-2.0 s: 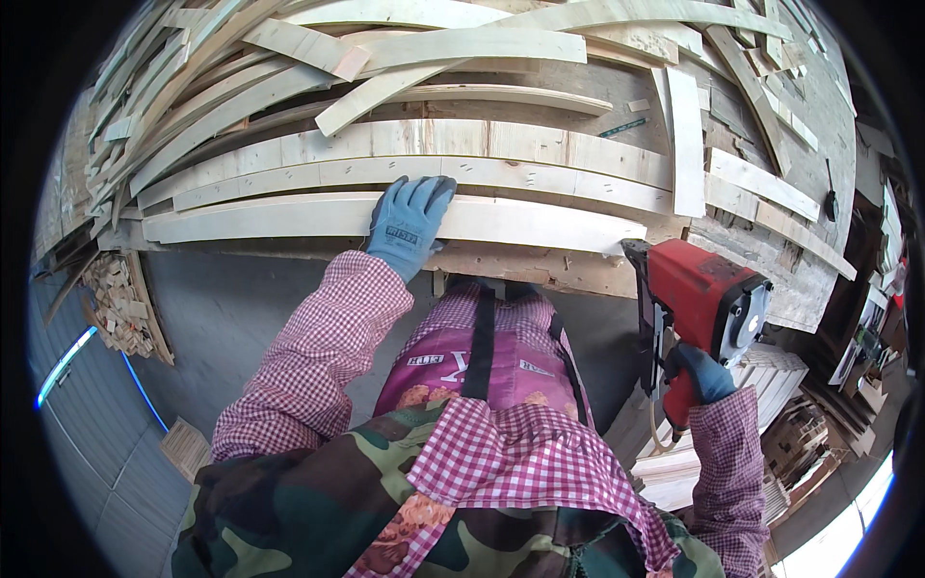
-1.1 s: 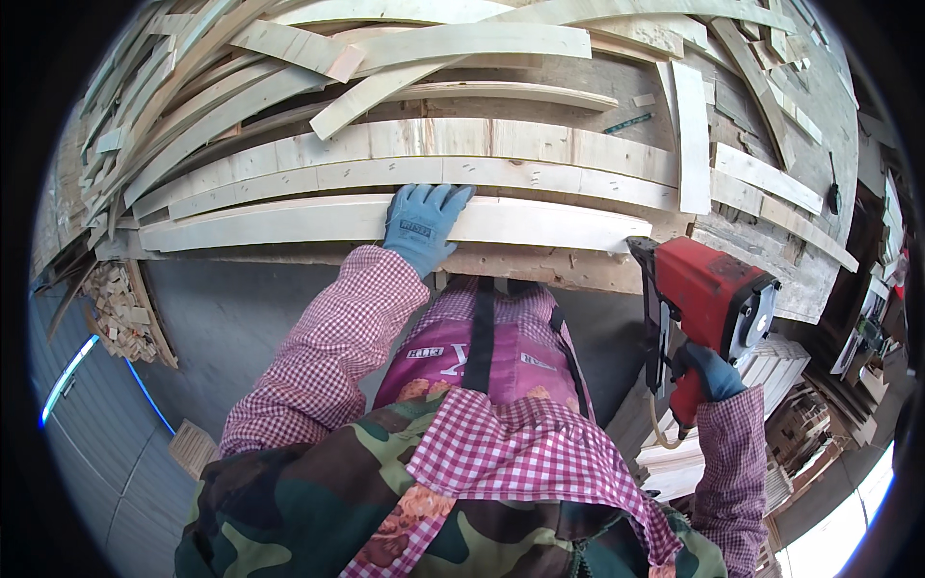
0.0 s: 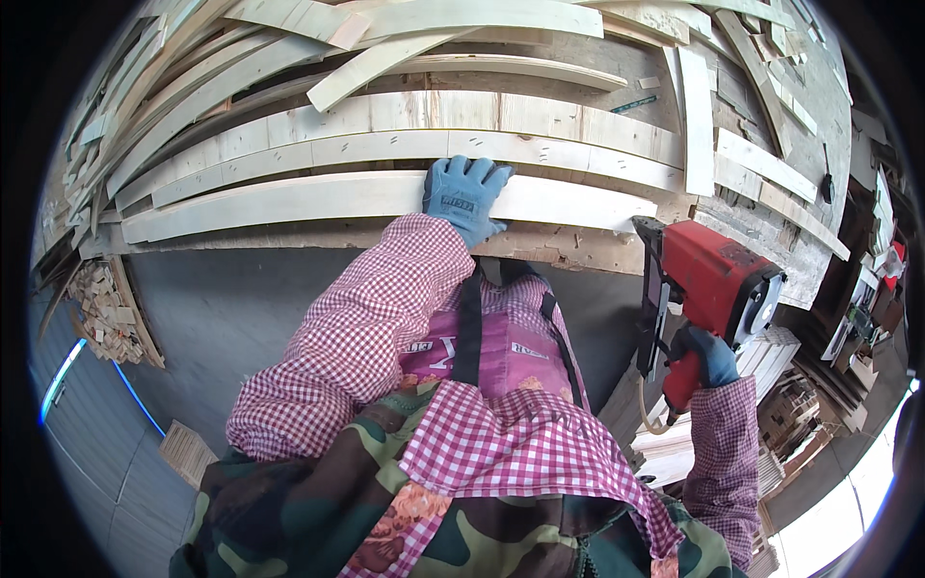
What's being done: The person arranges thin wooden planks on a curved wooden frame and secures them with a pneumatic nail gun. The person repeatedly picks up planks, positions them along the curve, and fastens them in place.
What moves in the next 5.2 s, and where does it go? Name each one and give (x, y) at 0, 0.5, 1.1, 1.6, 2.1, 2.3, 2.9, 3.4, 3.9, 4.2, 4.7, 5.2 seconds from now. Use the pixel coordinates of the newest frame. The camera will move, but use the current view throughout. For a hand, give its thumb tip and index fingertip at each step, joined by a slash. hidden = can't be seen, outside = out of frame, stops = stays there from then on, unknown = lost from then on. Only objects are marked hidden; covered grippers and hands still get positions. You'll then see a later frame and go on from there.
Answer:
red pneumatic nail gun: (708, 289) (647, 276) (614, 268) (623, 224) (659, 256) (724, 287) (790, 189) (773, 200) stops
stack of long thin wooden planks: (387, 194) (382, 194) (375, 190) (377, 183) (390, 180) (394, 182) (412, 198) (406, 195) (404, 202) (412, 198) stops
left hand: (498, 225)/(505, 170) (506, 224)/(504, 170) (508, 223)/(502, 166) (494, 217)/(497, 155) (497, 210)/(501, 155) (492, 211)/(502, 159) (479, 231)/(490, 174) (469, 242)/(492, 170) (455, 234)/(476, 173) (468, 235)/(489, 173) (472, 230)/(490, 174) (484, 232)/(490, 173)
right hand: (686, 333)/(677, 352) (616, 332)/(622, 312) (585, 329)/(587, 333) (607, 268)/(608, 277) (645, 301)/(642, 313) (699, 324)/(693, 338) (773, 217)/(790, 214) (560, 256)/(576, 204) (536, 233)/(532, 187) (545, 237)/(541, 187) (542, 236)/(545, 185) (536, 239)/(544, 185)

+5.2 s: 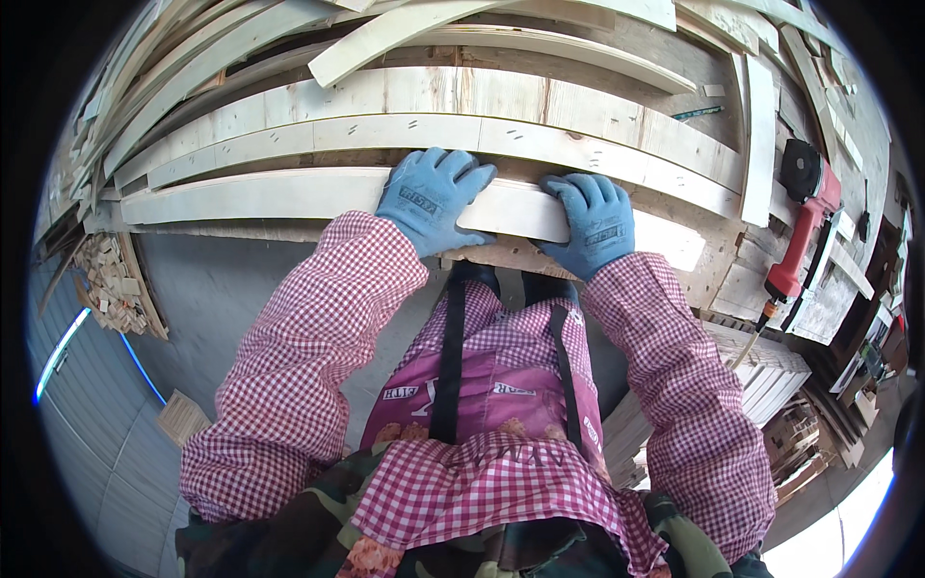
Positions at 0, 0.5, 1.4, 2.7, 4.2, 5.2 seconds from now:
red pneumatic nail gun: (808, 211) (808, 211) (808, 211) (808, 211) (817, 375) (669, 307)
stack of long thin wooden planks: (393, 195) (402, 201) (405, 205) (407, 201) (416, 192) (394, 181)
left hand: (480, 235)/(486, 167) (484, 240)/(489, 173) (484, 243)/(492, 174) (478, 247)/(484, 177) (488, 220)/(488, 158) (517, 212)/(514, 149)
right hand: (540, 240)/(550, 180) (544, 251)/(569, 185) (546, 255)/(566, 188) (529, 253)/(555, 187) (796, 376)/(787, 372) (633, 338)/(629, 340)

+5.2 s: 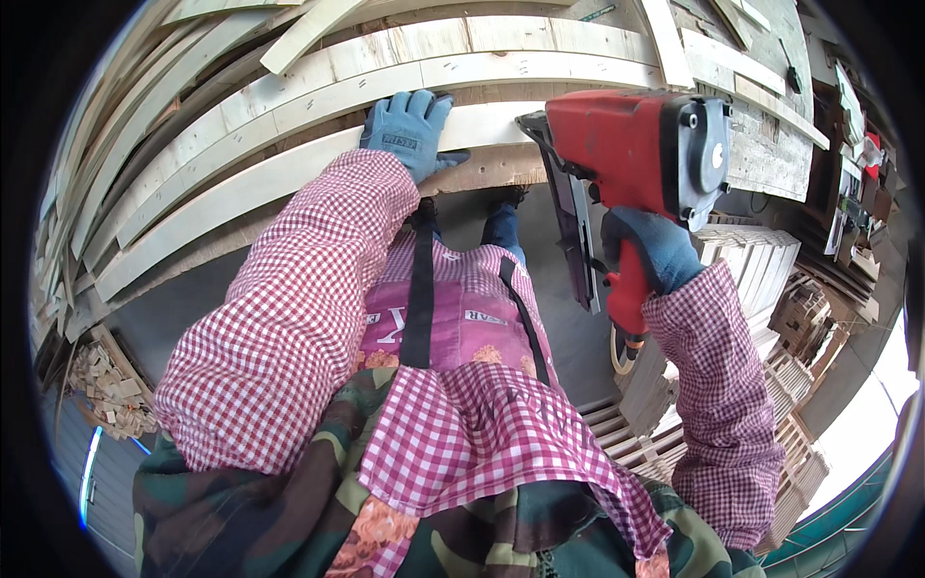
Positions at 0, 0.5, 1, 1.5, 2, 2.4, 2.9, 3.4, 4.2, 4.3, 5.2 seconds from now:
red pneumatic nail gun: (630, 171) (612, 158) (623, 166) (656, 189) (637, 203) (644, 186) (645, 185) (649, 199) (599, 216) (600, 216) (587, 203)
stack of long thin wooden planks: (340, 152) (318, 162) (269, 184) (339, 180) (367, 179) (376, 177) (329, 178) (337, 172) (393, 177) (393, 177) (424, 164)
left hand: (461, 155)/(445, 99) (462, 156)/(448, 100) (362, 186)/(327, 120) (322, 213)/(298, 161) (349, 215)/(323, 163) (356, 206)/(332, 156) (381, 196)/(361, 139) (314, 210)/(304, 151) (412, 204)/(382, 147) (414, 204)/(383, 146) (408, 197)/(385, 140)
right hand: (609, 226)/(608, 234) (616, 220)/(614, 228) (629, 227)/(634, 242) (640, 249)/(635, 242) (612, 273)/(613, 272) (625, 262)/(624, 257) (641, 234)/(640, 262) (635, 250)/(629, 269) (601, 274)/(600, 262) (597, 274)/(599, 257) (577, 265)/(572, 229)

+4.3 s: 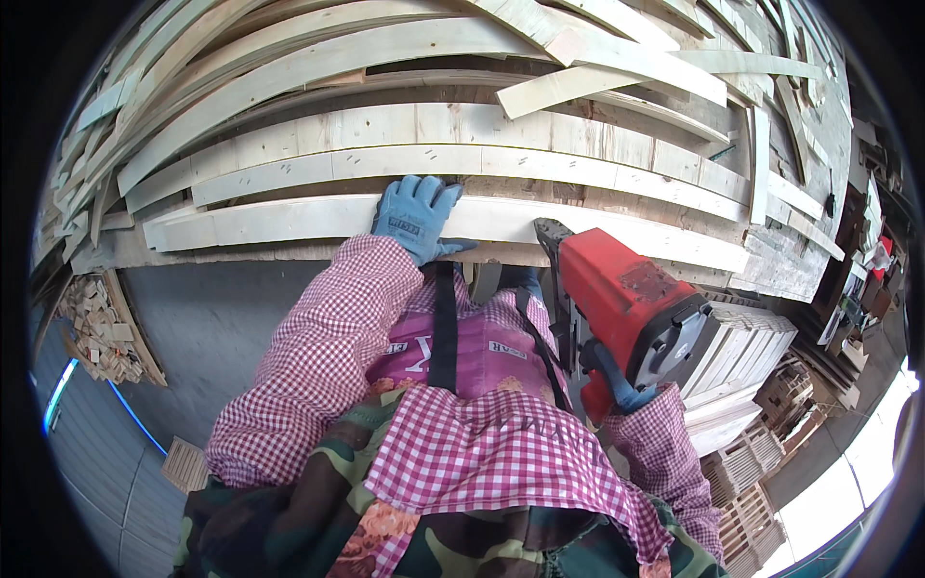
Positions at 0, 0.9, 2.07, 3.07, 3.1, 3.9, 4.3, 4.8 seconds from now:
red pneumatic nail gun: (624, 303) (615, 293) (521, 291) (520, 262) (523, 264) (451, 314) (416, 330) (413, 341)
stack of long thin wooden planks: (455, 217) (482, 203) (441, 210) (441, 187) (443, 188) (391, 209) (398, 221) (402, 230)
left hand: (469, 247)/(452, 184) (463, 235)/(454, 177) (340, 233)/(323, 183) (337, 221)/(323, 174) (338, 221)/(325, 174) (214, 244)/(203, 197) (222, 253)/(216, 207) (235, 255)/(228, 204)
right hand: (607, 342)/(612, 327) (593, 336)/(597, 304) (484, 346)/(498, 318) (488, 318)/(500, 289) (491, 320)/(505, 288) (418, 358)/(436, 347) (402, 371)/(423, 360) (404, 377)/(427, 365)

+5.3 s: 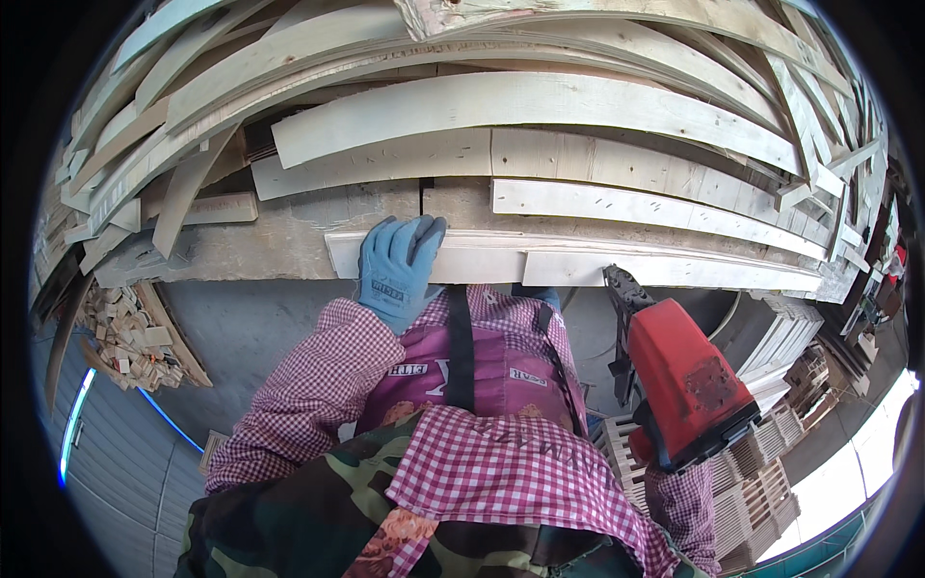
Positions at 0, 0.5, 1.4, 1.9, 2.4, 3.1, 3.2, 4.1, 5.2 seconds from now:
red pneumatic nail gun: (682, 379) (681, 389) (666, 383) (665, 376) (620, 358) (615, 336) (614, 328) (627, 345) (697, 358)
stack of long thin wooden planks: (633, 264) (628, 273) (624, 269) (622, 265) (626, 250) (636, 222) (633, 214) (638, 207) (609, 178)
left hand: (438, 280)/(442, 222) (351, 284)/(310, 243) (477, 285)/(479, 227) (479, 283)/(480, 222) (476, 258)/(484, 214) (483, 250)/(483, 199) (485, 249)/(483, 198) (411, 254)/(406, 191) (736, 247)/(781, 229)
right hand: (675, 404)/(687, 389) (682, 411)/(693, 395) (665, 409)/(679, 388) (657, 403)/(672, 381) (616, 383)/(634, 353) (586, 369)/(600, 329) (590, 365)/(600, 329) (597, 382)/(609, 351) (693, 378)/(688, 366)

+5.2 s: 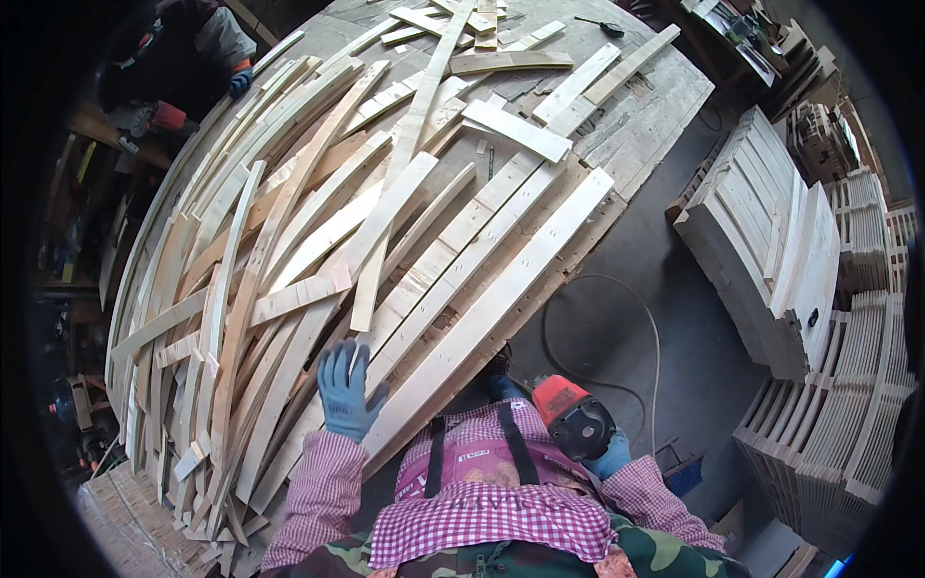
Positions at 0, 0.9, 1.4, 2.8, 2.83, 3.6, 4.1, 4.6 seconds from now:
red pneumatic nail gun: (572, 416) (638, 423) (613, 420) (466, 517) (465, 517) (437, 527) (422, 519) (400, 508)
short pale wooden plank: (517, 130) (517, 137) (364, 391) (300, 508) stops
left hand: (381, 386)/(363, 347) (505, 150)/(526, 118) (379, 403)/(336, 362) (324, 508)/(302, 485) (324, 509)/(302, 486) (326, 509)/(303, 487) (327, 506)/(305, 486) (331, 504)/(309, 483)
right hand: (582, 436)/(574, 428) (619, 448)/(633, 434) (601, 455)/(608, 429) (470, 546)/(469, 523) (468, 546)/(467, 523) (439, 551)/(439, 526) (432, 547)/(421, 526) (412, 537)/(404, 518)

